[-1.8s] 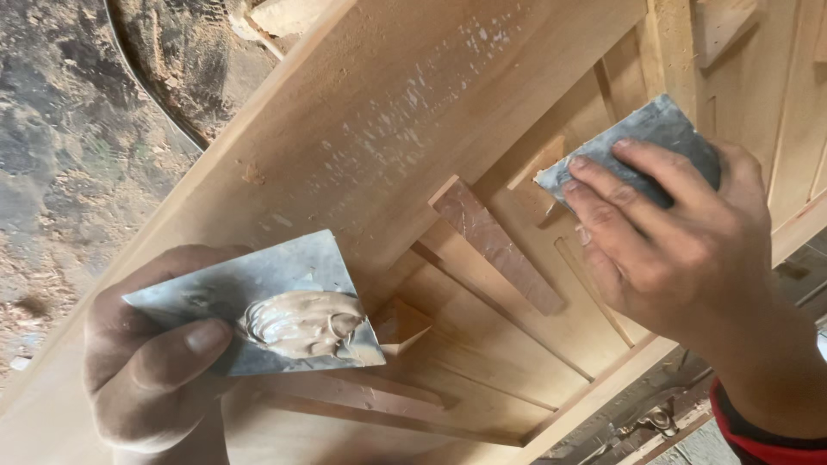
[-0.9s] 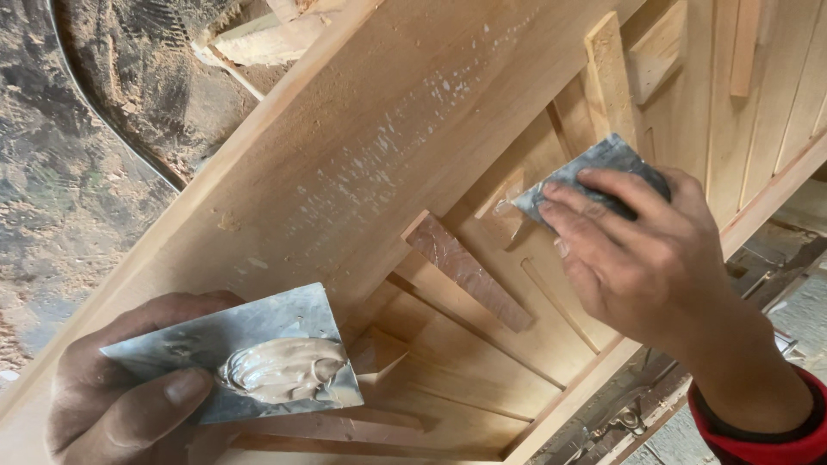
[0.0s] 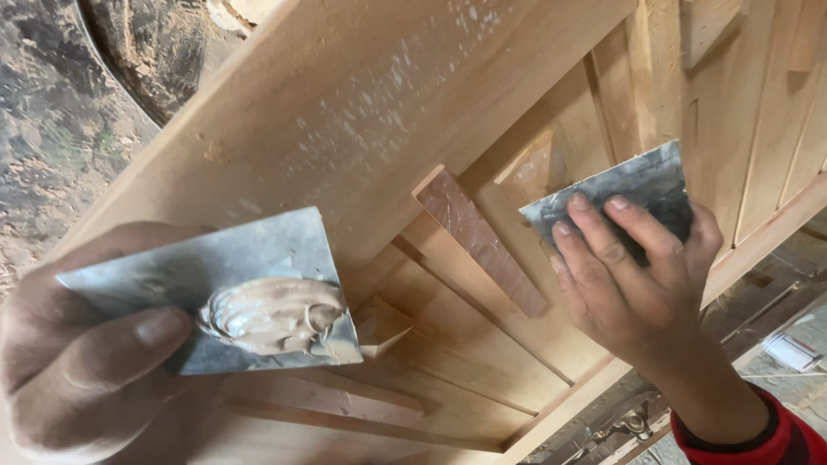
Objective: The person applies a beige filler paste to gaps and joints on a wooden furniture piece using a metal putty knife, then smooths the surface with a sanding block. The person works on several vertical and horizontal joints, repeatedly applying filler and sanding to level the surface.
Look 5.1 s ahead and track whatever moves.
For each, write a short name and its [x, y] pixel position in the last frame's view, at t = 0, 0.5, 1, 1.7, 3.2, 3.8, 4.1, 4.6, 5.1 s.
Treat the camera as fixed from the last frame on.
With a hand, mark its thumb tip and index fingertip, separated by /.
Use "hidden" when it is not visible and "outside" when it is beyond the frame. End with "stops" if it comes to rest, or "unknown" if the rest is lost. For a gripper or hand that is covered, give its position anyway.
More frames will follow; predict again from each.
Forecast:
metal plate with beige filler blob: [230, 294] [228, 289] [233, 289] [423, 316] [96, 260] [83, 245] [63, 234] [247, 244] hidden
flat metal putty scraper: [618, 204] [597, 200] [599, 216] [550, 419] [537, 234] [561, 240] [549, 231] outside hidden
left hand: [157, 335]/[222, 267] [172, 319]/[222, 255] [176, 327]/[228, 261] [372, 337]/[405, 282] outside/[153, 189] outside/[89, 193] outside/[95, 156] [114, 199]/[217, 161] unknown
right hand: [561, 260]/[564, 228] [542, 248]/[548, 222] [541, 254]/[547, 227] outside/[559, 384] [492, 238]/[518, 211] [521, 252]/[543, 225] [501, 242]/[530, 214] outside unknown

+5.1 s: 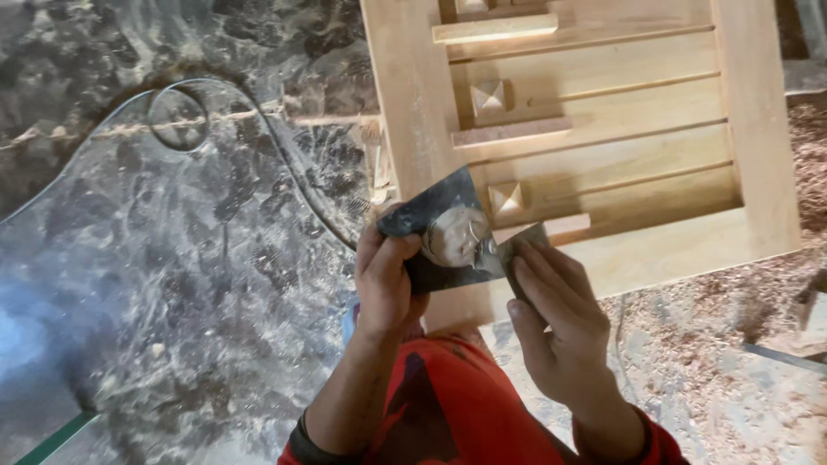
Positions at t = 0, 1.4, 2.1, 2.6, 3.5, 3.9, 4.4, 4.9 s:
metal plate with beige filler blob: [443, 234] [116, 14] outside outside outside outside outside outside
flat metal putty scraper: [525, 254] [157, 58] outside [538, 9] outside [546, 18] [535, 17] [514, 39]
left hand: [409, 235]/[418, 209] [80, 15]/[103, 4] outside outside outside/[388, 10] outside/[390, 5] outside outside
right hand: [516, 299]/[520, 259] [155, 76]/[155, 65] [444, 23]/outside [538, 10]/[544, 12] outside [525, 9]/[532, 6] [518, 9]/[525, 5] [489, 29]/[499, 21]

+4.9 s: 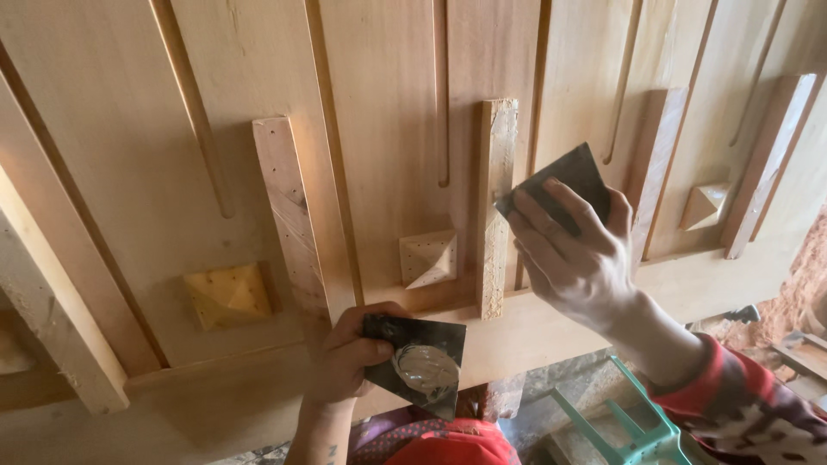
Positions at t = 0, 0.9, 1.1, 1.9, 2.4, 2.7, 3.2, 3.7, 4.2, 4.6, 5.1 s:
metal plate with beige filler blob: [417, 362] [414, 361] [413, 361] [416, 362] [416, 362] [414, 365] [407, 357] [408, 309] [432, 316] [440, 335] [451, 327]
flat metal putty scraper: [558, 194] [553, 204] [555, 187] [555, 190] [567, 189] [541, 190] [566, 183] [528, 303] [512, 332] [536, 327] [532, 338]
left hand: [382, 348]/[402, 312] [380, 348]/[397, 312] [379, 349]/[400, 312] [382, 350]/[397, 313] [381, 355]/[399, 319] [379, 353]/[394, 317] [370, 348]/[392, 315] [377, 329]/[377, 290] [391, 333]/[391, 296] [417, 351]/[433, 328] [430, 338]/[436, 307]
right hand: [518, 227]/[512, 211] [508, 240]/[497, 217] [515, 215]/[502, 198] [560, 176]/[577, 169] [578, 174]/[588, 169] [556, 197]/[542, 195] [562, 196]/[533, 192] [556, 313]/[540, 277] [542, 357]/[514, 330] [558, 346]/[521, 347] [559, 364]/[517, 359]

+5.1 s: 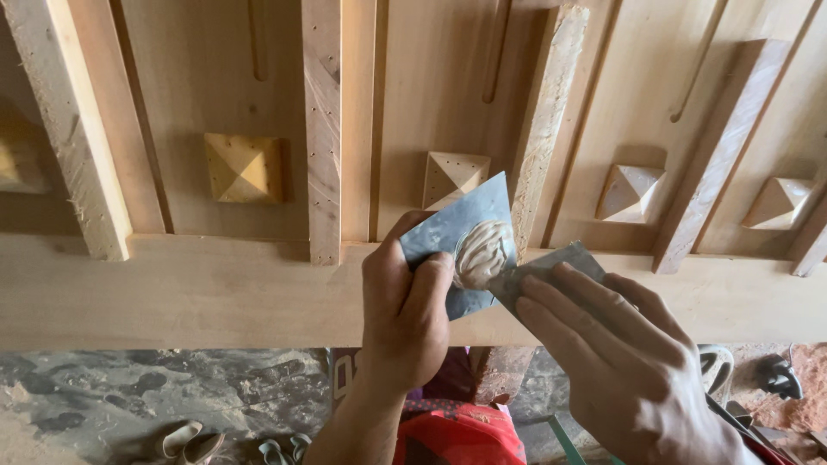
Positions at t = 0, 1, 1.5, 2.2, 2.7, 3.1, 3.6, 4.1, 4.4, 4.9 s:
metal plate with beige filler blob: [463, 248] [397, 282] [397, 326] [395, 338] [395, 333] [399, 328] stops
flat metal putty scraper: [549, 280] [591, 186] [595, 168] [590, 194] [582, 210] [576, 215] [565, 242] [578, 246] [557, 258] [562, 275]
left hand: [438, 253]/[451, 224] [356, 282]/[379, 249] [360, 317]/[383, 289] [358, 321]/[389, 303] [362, 315]/[394, 299] [367, 311]/[398, 296] [365, 311]/[396, 293] [363, 310]/[393, 283] stops
right hand: [574, 315]/[528, 297] [562, 224]/[563, 191] [560, 202]/[552, 171] [556, 226]/[543, 190] [542, 246]/[530, 222] [535, 255]/[530, 215] [524, 274]/[517, 253] [537, 279]/[530, 252] [525, 289]/[518, 248] [519, 307]/[515, 280]

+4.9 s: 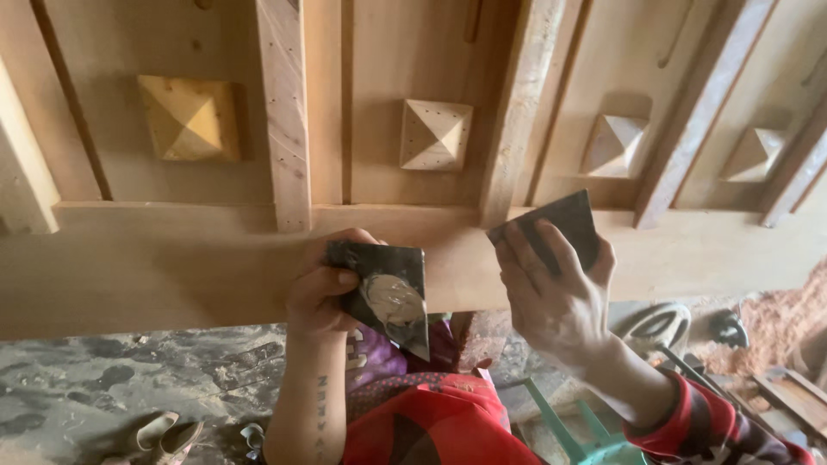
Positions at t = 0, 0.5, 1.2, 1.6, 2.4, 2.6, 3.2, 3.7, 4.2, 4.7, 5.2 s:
metal plate with beige filler blob: [382, 292] [374, 286] [332, 216] [238, 163] [322, 110] [200, 14] outside [13, 22] [25, 43] [38, 61] [48, 49]
flat metal putty scraper: [548, 235] [545, 248] [456, 226] [365, 199] [394, 206] [461, 154] [480, 114] [467, 86] [470, 124] [476, 105] [461, 146]
left hand: [339, 277]/[369, 251] [339, 274]/[364, 246] [284, 224]/[301, 184] [198, 188]/[213, 133] [281, 135]/[305, 108] [141, 46]/[168, 10] outside outside outside/[20, 9] outside/[44, 39] outside/[30, 8]
right hand: [505, 271]/[500, 243] [507, 284]/[499, 241] [446, 282]/[440, 237] [329, 264]/[328, 210] [376, 261]/[378, 215] [447, 186]/[460, 146] [434, 117]/[446, 96] [434, 93]/[436, 82] [417, 139]/[418, 117] [433, 119]/[442, 102] [408, 182]/[422, 143]

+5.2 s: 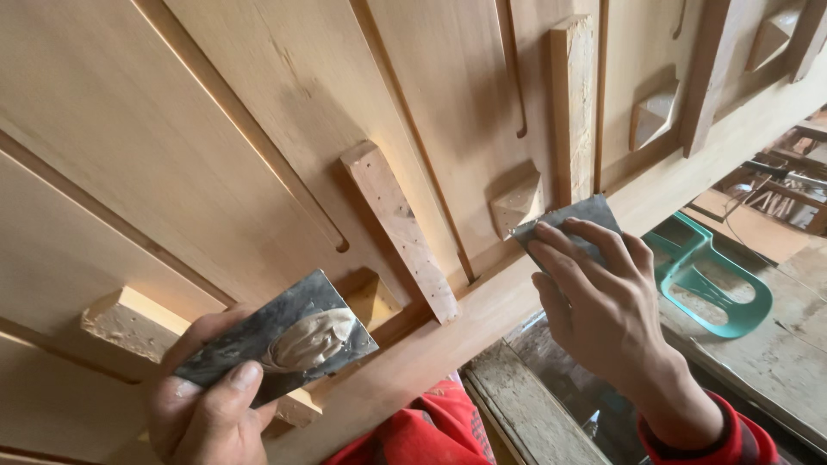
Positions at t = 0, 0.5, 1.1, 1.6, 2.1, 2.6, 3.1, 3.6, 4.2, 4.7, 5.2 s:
metal plate with beige filler blob: [284, 338] [304, 365] [501, 341] [508, 342] [512, 339] [513, 335] [513, 326] [498, 292] [527, 293] [530, 295] [531, 304]
flat metal putty scraper: [569, 230] [593, 240] [565, 188] [535, 187] [540, 169] [535, 170] [545, 174] [614, 223] [540, 248] [534, 224] [534, 228]
left hand: [241, 377]/[249, 318] [273, 407]/[278, 352] [490, 361]/[474, 333] [489, 359]/[481, 329] [491, 358]/[490, 324] [492, 354]/[490, 322] [493, 345]/[485, 314] [492, 312]/[474, 297] [530, 307]/[516, 300] [530, 304]/[514, 300] [534, 311]/[521, 307]
right hand: [539, 271]/[538, 242] [584, 284]/[573, 250] [564, 218]/[537, 218] [555, 220]/[527, 222] [558, 200]/[523, 205] [562, 202]/[521, 209] [577, 214]/[530, 207] [641, 234]/[613, 237] [546, 249]/[525, 260] [546, 231]/[529, 230] [565, 232]/[544, 229]

